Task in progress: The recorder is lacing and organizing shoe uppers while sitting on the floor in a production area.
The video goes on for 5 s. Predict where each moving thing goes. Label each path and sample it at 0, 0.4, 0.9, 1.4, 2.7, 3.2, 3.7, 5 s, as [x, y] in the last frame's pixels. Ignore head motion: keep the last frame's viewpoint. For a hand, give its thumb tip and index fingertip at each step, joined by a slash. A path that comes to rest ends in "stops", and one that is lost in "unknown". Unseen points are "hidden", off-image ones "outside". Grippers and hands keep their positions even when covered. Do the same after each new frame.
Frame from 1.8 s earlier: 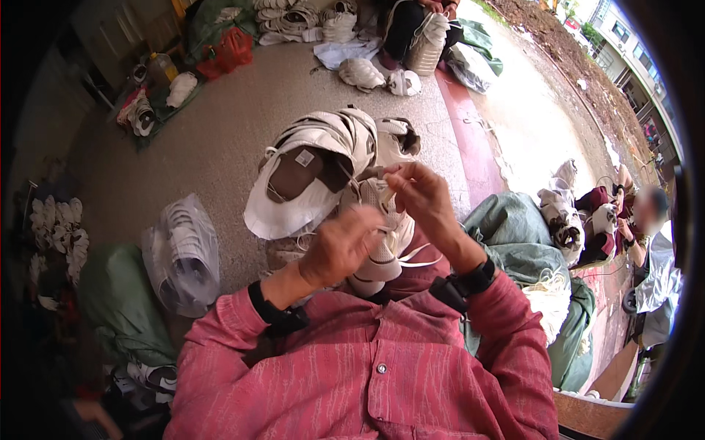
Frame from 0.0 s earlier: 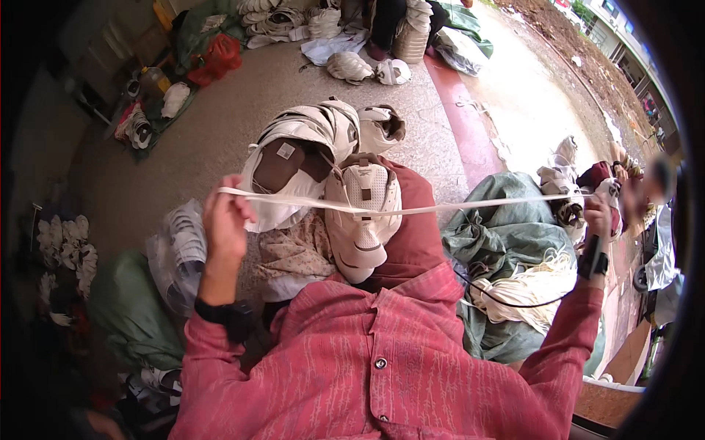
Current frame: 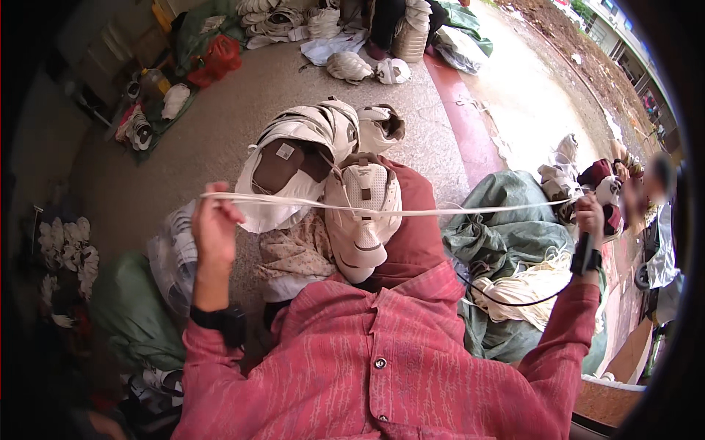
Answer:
flat white shoelace: [386, 212] [357, 212] [379, 220] [385, 221] [384, 225] [380, 224] [379, 225] [355, 216]
left hand: [212, 189]/[227, 187] [252, 237]/[249, 236] [371, 211]/[378, 199] [379, 210]/[378, 207] [381, 212]/[382, 209] [366, 189]/[361, 187] [379, 211]/[380, 206] [321, 218]/[313, 207]
right hand: [589, 188]/[589, 194] [432, 200]/[427, 195] [391, 221]/[389, 224] [392, 219]/[390, 227] [389, 222]/[394, 209] [385, 220]/[393, 210] [389, 223]/[390, 216] [400, 229]/[394, 216]

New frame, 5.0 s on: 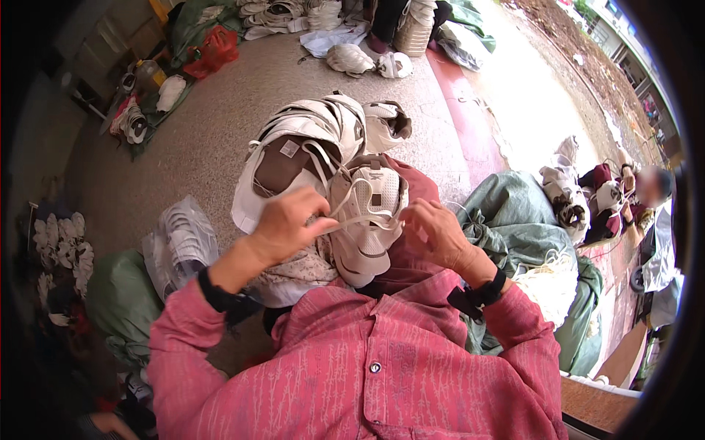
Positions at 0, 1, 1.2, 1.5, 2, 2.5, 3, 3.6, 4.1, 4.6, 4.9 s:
flat white shoelace: [363, 219] [380, 216] [381, 216] [381, 213] [382, 217] [380, 214] [381, 214] [363, 211] [366, 217] [334, 212] [303, 219]
left hand: [328, 219]/[320, 208] [362, 214]/[363, 198] [367, 214]/[366, 198] [366, 213]/[362, 206] [376, 206]/[369, 192] [370, 202]/[366, 194] [376, 197]/[370, 192] [356, 199]/[348, 201] [277, 221]/[292, 217] [138, 197]/[151, 187] [106, 209]/[114, 190]
right hand: [409, 233]/[404, 220] [405, 228]/[405, 215] [403, 227]/[400, 217] [400, 227]/[402, 222] [400, 229]/[408, 225] [409, 231]/[401, 220] [395, 222]/[392, 208] [389, 204]/[388, 194] [479, 191]/[470, 194] [512, 225]/[514, 221] [396, 216]/[395, 207]

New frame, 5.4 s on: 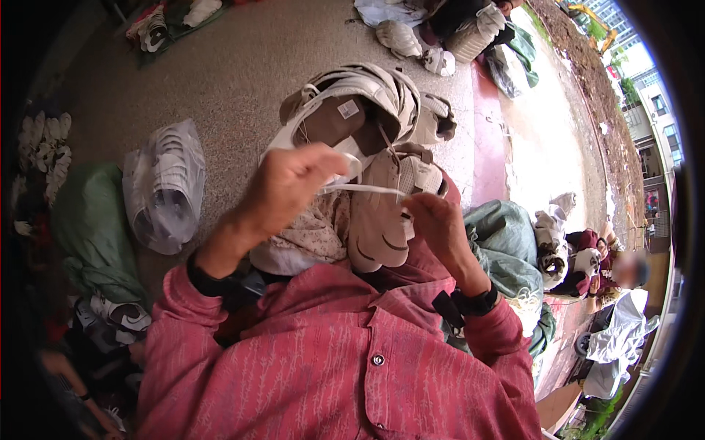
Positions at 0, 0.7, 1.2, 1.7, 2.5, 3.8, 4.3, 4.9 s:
flat white shoelace: [363, 188] [387, 201] [390, 213] [390, 212] [373, 220] [427, 191] [441, 193] [438, 203]
left hand: [334, 165]/[341, 174] [382, 205]/[378, 209] [386, 215]/[374, 219] [390, 208]/[375, 213] [382, 205]/[394, 192] [397, 229]/[390, 204] [394, 214]/[385, 206] [425, 233]/[430, 230]
right hand: [407, 205]/[401, 206] [389, 206]/[392, 207] [389, 217]/[396, 220] [389, 217]/[394, 219] [395, 217]/[398, 217] [478, 160]/[479, 159] [578, 167]/[574, 166] [600, 214]/[599, 198]

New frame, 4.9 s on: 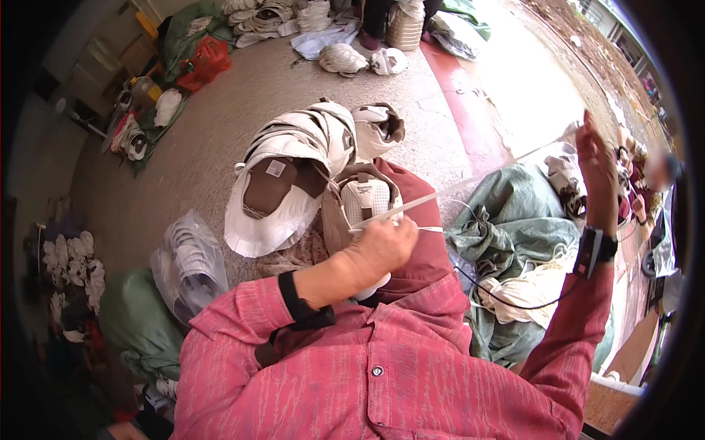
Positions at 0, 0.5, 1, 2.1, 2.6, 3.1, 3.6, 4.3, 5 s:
flat white shoelace: [408, 207] [395, 217] [381, 221] [393, 224] [372, 231] [398, 225] [397, 224] [404, 219] [408, 216]
left hand: [404, 242]/[409, 236] [224, 204]/[231, 184] [178, 235]/[179, 220] [216, 184]/[235, 216] [275, 229]/[273, 218] [388, 216]/[391, 211] stops
right hand: [593, 130]/[585, 113] [577, 170]/[571, 161] [572, 161]/[568, 157] [607, 198]/[605, 185] [423, 210]/[416, 206] [409, 228]/[408, 228] [405, 228]/[404, 233] [407, 225]/[405, 204] [399, 232]/[404, 211]

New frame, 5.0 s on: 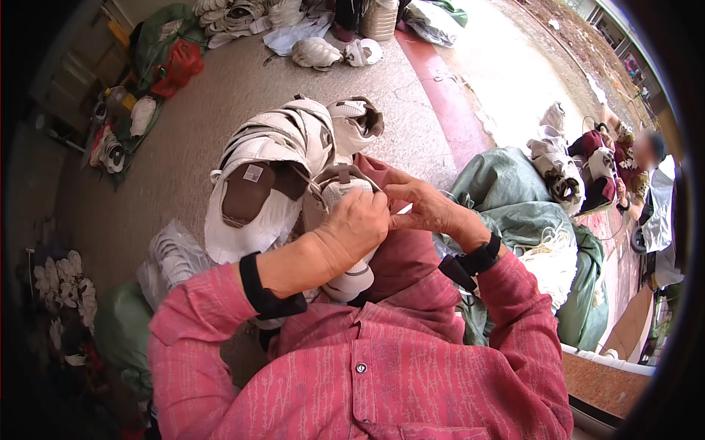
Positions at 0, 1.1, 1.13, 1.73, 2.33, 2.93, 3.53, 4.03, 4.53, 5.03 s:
flat white shoelace: [392, 213] [356, 234] [356, 235] [365, 229] [356, 206] [317, 230] [289, 243] [301, 244] [283, 242] [338, 235]
left hand: [372, 215]/[370, 211] [356, 221]/[355, 197] [355, 220]/[352, 199] [355, 202]/[347, 200] [350, 205]/[343, 191] [140, 252]/[145, 251] [127, 279]/[129, 273] [109, 287]/[108, 276] [230, 234]/[232, 232] [326, 234]/[324, 233]
right hand: [384, 230]/[388, 209] [386, 226]/[386, 222] [387, 225]/[387, 224] [398, 228]/[389, 227] [374, 203]/[372, 190] [499, 153]/[493, 157] [411, 220]/[405, 207] [395, 207]/[395, 199] [380, 175]/[375, 169] [362, 228]/[363, 223]

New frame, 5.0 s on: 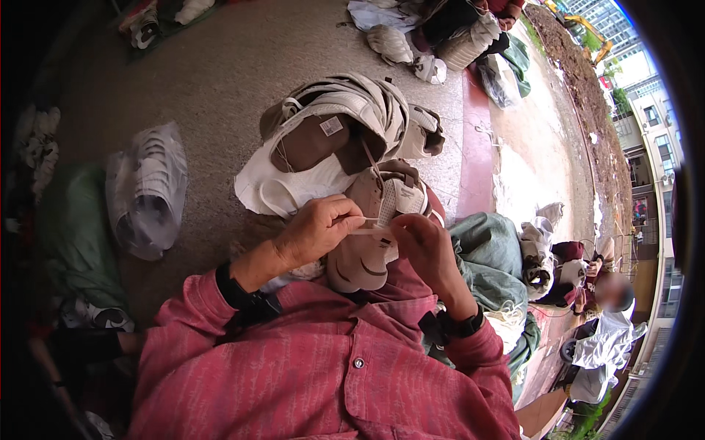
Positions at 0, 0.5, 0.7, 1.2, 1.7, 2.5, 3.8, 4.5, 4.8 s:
beige and white shoe upper: [374, 225] [376, 225] [376, 224] [376, 225] [372, 225] [376, 226] [389, 229] [384, 234] [395, 242]
flat white shoelace: [369, 228] [369, 228] [370, 229] [370, 229] [345, 232] [354, 230] [418, 204] [459, 268] [370, 215]
left hand: [362, 222]/[358, 220] [362, 213]/[356, 218] [364, 213]/[357, 219] [366, 215]/[381, 195] [362, 210]/[374, 198] [362, 220]/[378, 199] [375, 230]/[370, 219] [401, 230]/[402, 223] [315, 175]/[326, 189]
right hand: [394, 232]/[394, 227] [380, 240]/[379, 227] [379, 242]/[378, 225] [388, 234]/[387, 224] [378, 221]/[379, 207] [408, 210]/[408, 204] [532, 189]/[529, 189] [637, 291]/[626, 291] [576, 398]/[564, 393]

